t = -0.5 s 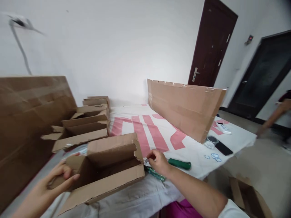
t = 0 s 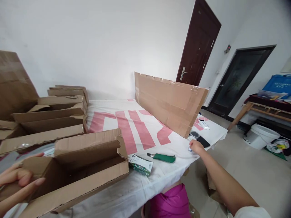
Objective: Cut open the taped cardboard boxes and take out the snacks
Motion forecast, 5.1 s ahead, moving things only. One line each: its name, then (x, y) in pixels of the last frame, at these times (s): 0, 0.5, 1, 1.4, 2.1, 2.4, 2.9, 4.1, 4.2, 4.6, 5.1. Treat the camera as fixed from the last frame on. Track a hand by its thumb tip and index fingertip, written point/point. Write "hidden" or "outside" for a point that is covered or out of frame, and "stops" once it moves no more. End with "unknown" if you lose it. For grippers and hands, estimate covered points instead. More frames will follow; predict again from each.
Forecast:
open cardboard box with torn flaps: hidden (83, 173) (91, 169) (31, 180) (1, 186) stops
green and white snack pack: (140, 165) (140, 165) hidden hidden (137, 167) (138, 165) (114, 148) outside outside outside outside
right hand: (186, 144)/(188, 143) (162, 152)/(161, 147) (127, 170)/(123, 162) (125, 180)/(120, 170) (141, 173)/(140, 160) (149, 171)/(145, 158) (126, 149)/(122, 138) outside/(51, 215) outside/(60, 215) outside (75, 216)/outside

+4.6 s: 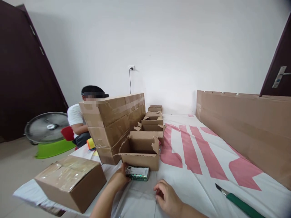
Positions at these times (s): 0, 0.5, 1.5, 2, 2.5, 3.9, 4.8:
taped cardboard box: (72, 180) (72, 180) hidden hidden (200, 210) (198, 215) (195, 214)
green utility knife: (240, 204) (240, 204) (240, 204) (240, 204) (262, 217) (226, 212) (282, 212)
left hand: (127, 179)/(128, 166) (126, 186)/(127, 171) unknown
right hand: (160, 200)/(154, 194) (159, 197)/(154, 195) (152, 201)/(153, 196) unknown

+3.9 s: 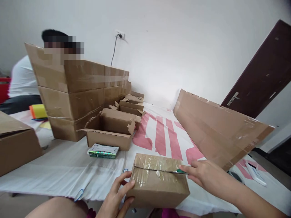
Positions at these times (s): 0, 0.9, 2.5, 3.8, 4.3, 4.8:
taped cardboard box: (158, 180) (157, 179) (157, 186) (144, 180) (156, 184) (156, 177)
green utility knife: (182, 171) (209, 172) hidden (198, 184) stops
right hand: (189, 175)/(179, 168) (214, 171)/(207, 166) (180, 205)/(188, 202) outside/(158, 215) (187, 190)/(190, 202) (170, 199)/(168, 154)

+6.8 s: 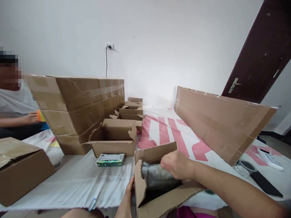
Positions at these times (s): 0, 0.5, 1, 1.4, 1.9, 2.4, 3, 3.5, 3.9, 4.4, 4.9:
taped cardboard box: (162, 176) (161, 177) (160, 180) (161, 178) (160, 178) (161, 181) (167, 198) (163, 200) (163, 199) (162, 198) (161, 189)
white and brown Meal snack packets: (157, 176) (192, 141) (191, 157) stops
right hand: (163, 164)/(165, 167) (199, 142)/(198, 145) (200, 177)/(190, 164) (186, 168)/(184, 161) (187, 169)/(184, 164) (194, 175)/(187, 169) (191, 170)/(189, 169) (178, 201)/(175, 186) (179, 199)/(173, 184) (170, 201)/(168, 185) (182, 178)/(179, 175)

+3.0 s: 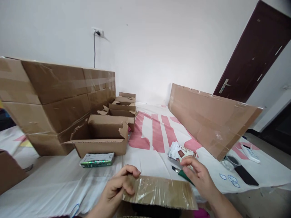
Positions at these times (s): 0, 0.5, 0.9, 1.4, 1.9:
taped cardboard box: (159, 199) (155, 201) (155, 200) (154, 199) (153, 189)
left hand: (132, 184)/(130, 196) (131, 181)/(132, 191) (132, 178)/(132, 187) (132, 177)/(133, 186) (130, 171)/(131, 178)
right hand: (185, 169)/(182, 167) (171, 201)/(167, 186) (171, 198)/(166, 184) (163, 202)/(160, 185) (175, 177)/(172, 174)

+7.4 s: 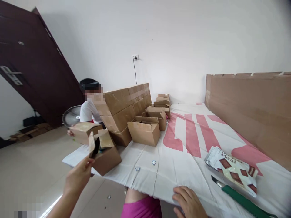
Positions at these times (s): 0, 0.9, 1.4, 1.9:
taped cardboard box: (105, 153) (148, 174) (121, 166) (123, 158)
left hand: (91, 160)/(93, 161) (128, 191)/(125, 161) (109, 173)/(101, 160) (117, 166)/(100, 157)
right hand: (180, 205)/(173, 199) (176, 209)/(172, 199) stops

